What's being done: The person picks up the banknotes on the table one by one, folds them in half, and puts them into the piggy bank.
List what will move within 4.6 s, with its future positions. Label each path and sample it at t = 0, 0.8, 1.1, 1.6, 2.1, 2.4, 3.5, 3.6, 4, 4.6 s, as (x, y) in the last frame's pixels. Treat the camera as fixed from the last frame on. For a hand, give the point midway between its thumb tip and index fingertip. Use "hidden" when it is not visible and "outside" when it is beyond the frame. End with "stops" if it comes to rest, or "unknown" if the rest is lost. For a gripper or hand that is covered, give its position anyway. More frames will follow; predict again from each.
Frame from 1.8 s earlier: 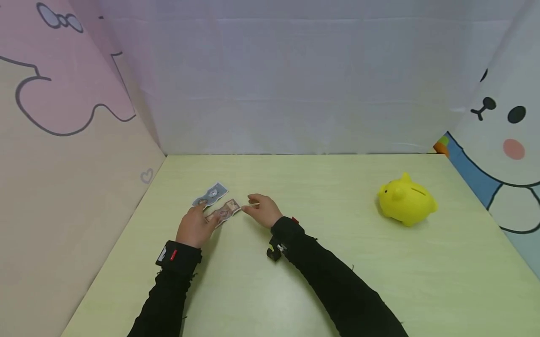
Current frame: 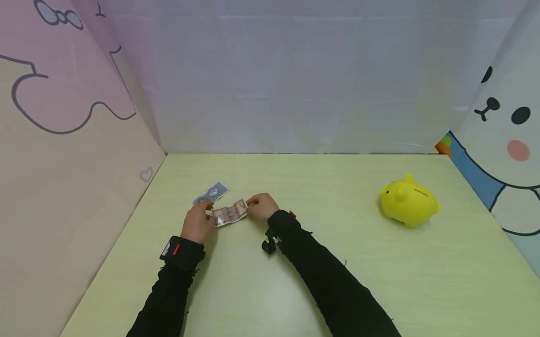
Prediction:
pinkish-brown banknote: (230, 213) (250, 203) (259, 200) (275, 198) (292, 196) (298, 197) stops
left hand: (212, 209) (231, 204) (241, 204) (255, 198) (270, 193) (278, 193) (279, 191) (280, 191) (283, 192) (286, 193)
right hand: (246, 207) (267, 203) (277, 201) (293, 201) (311, 202) (316, 201) (317, 199) (317, 199) (316, 198) (311, 198)

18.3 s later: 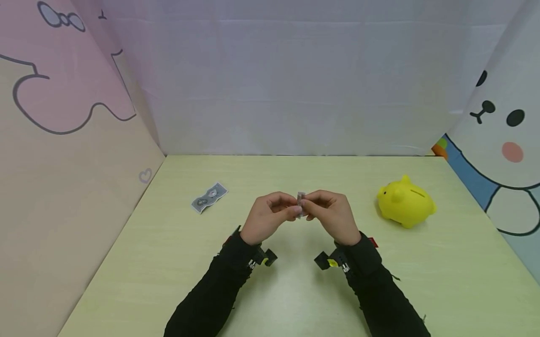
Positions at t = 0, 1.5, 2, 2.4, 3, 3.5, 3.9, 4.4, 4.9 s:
right hand: (299, 202) (299, 200) (299, 202) (299, 203) (302, 201) (300, 202) (299, 203) (314, 192) (367, 172)

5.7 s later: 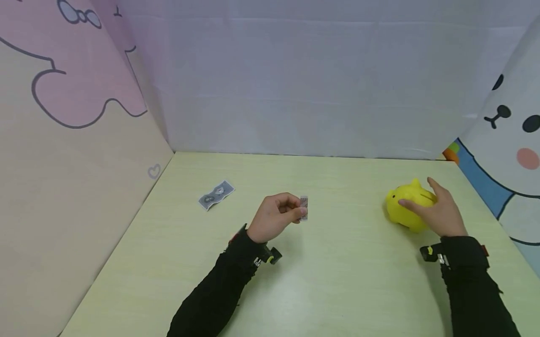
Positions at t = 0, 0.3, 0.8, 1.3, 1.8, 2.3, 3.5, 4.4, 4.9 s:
yellow piggy bank: (414, 206) (414, 206) (413, 207) (401, 209) (384, 212) (367, 217) (329, 228) (310, 237) (306, 239)
right hand: (416, 188) (417, 196) (415, 198) (402, 201) (385, 205) (365, 211) (325, 225) (305, 233) (300, 236)

